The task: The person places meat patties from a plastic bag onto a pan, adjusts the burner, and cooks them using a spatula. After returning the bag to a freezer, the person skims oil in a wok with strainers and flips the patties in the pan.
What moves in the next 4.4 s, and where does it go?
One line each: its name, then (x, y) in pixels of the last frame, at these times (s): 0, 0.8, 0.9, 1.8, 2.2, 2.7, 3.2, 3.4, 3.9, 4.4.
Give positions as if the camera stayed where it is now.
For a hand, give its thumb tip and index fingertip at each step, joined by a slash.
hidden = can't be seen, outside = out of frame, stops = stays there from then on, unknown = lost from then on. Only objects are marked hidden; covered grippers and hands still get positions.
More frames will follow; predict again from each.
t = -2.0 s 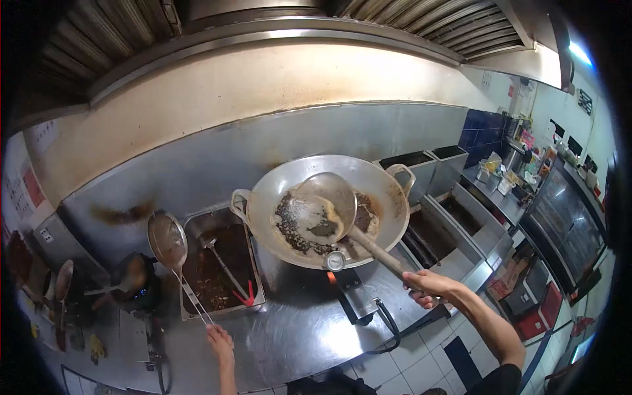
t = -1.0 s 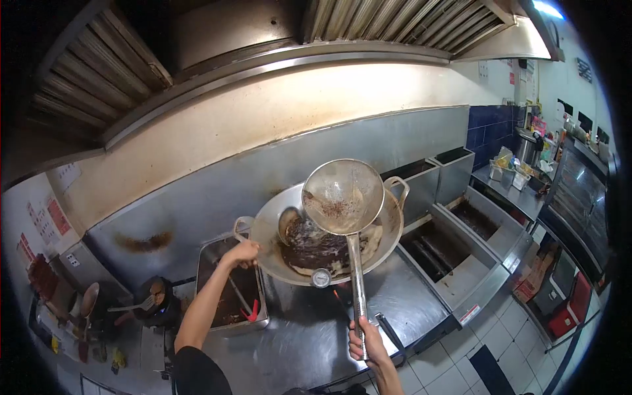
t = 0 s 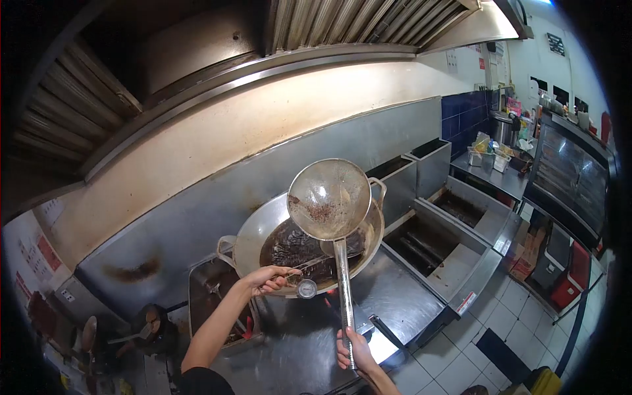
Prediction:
large mesh strainer with thick steel handle: (329, 199) (339, 197) (340, 197) (330, 201) (329, 203) (328, 203) (283, 185) (221, 196) (200, 285) (216, 290)
small mesh skimmer with wire handle: (346, 245) (293, 219) (286, 221) (269, 252) (278, 258) (282, 259) (231, 247) (199, 274) (214, 326) (227, 297)
left hand: (286, 270)/(298, 271) (275, 247)/(277, 245) (267, 250)/(269, 249) (237, 313)/(246, 306) (250, 313)/(259, 305) (261, 314)/(271, 307) (194, 330)/(207, 320) (178, 352)/(188, 345) (187, 377)/(186, 370) (202, 365)/(203, 358)
right hand: (350, 327)/(338, 338) (345, 328)/(333, 337) (346, 327)/(333, 336) (350, 331)/(338, 342) (351, 331)/(339, 341) (353, 333)/(341, 345) (308, 341)/(301, 352) (259, 357)/(261, 365) (240, 382)/(250, 384) (247, 390)/(260, 391)

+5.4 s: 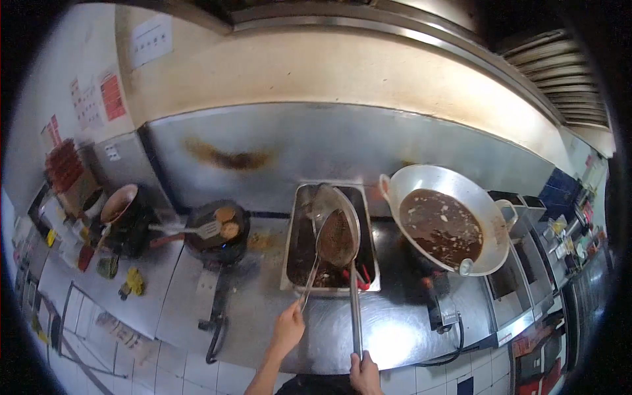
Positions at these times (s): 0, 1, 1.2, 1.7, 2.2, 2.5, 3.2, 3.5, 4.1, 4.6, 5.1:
large mesh strainer with thick steel handle: (336, 225) (331, 228) (330, 216) (327, 212) stops
small mesh skimmer with wire handle: (334, 237) (324, 242) (328, 212) stops
grey slotted spatula: (192, 230) (192, 230) (192, 230) (192, 230) (187, 229) (188, 226) (198, 217) (184, 208) (150, 212) (176, 219) (189, 232)
round browned meat patty: (225, 213) (225, 213) (225, 213) (225, 213) (225, 213) (225, 213) (222, 213) (207, 204) (204, 214) stops
left hand: (297, 310)/(301, 301) (306, 288)/(314, 286) (311, 290)/(317, 290) (155, 241)/(156, 239) (161, 225)/(155, 231) (165, 223)/(160, 229) (179, 215)/(170, 219) (165, 214)/(161, 216) (133, 215)/(129, 213) (161, 217)/(154, 217) (171, 223)/(165, 227)
right hand: (353, 355)/(359, 358) (367, 327)/(357, 335) (369, 303)/(357, 310) (362, 326)/(352, 322) (347, 377)/(346, 376) (326, 372)/(323, 370) (330, 388)/(328, 384) outside/(326, 392) (323, 393)/(322, 389) (326, 394)/(324, 393) outside

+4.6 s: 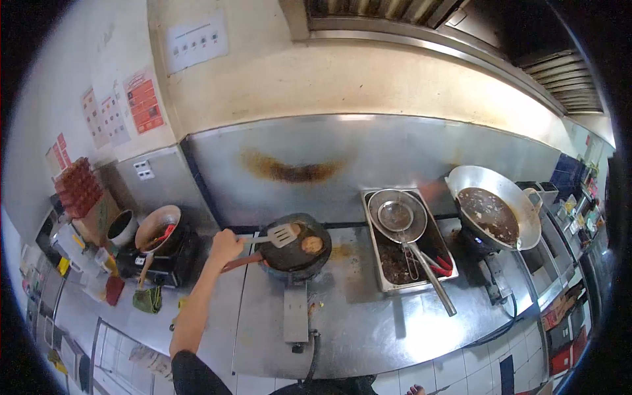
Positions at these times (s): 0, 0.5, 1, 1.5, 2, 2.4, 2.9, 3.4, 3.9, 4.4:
grey slotted spatula: (264, 239) (279, 251) (274, 244) (277, 247) (275, 245) (258, 234) (270, 230) (249, 238) (284, 263) (271, 260)
round browned meat patty: (312, 244) (312, 244) (303, 234) (301, 254) (312, 239) stops
left hand: (244, 238)/(232, 239) (255, 245)/(245, 250) (250, 250)/(242, 255) (249, 268)/(242, 266) (252, 259)/(245, 258) (246, 243)/(237, 240) (257, 236)/(248, 237) (232, 251)/(227, 259) (251, 270)/(244, 265) (208, 294)/(200, 282)
right hand: (417, 383)/(413, 383) (415, 389)/(411, 388) (417, 390)/(413, 389) (413, 385)/(408, 384) (413, 382)/(409, 380) (414, 387)/(410, 387) (417, 378)/(412, 378) outside (397, 386)/(394, 386) outside

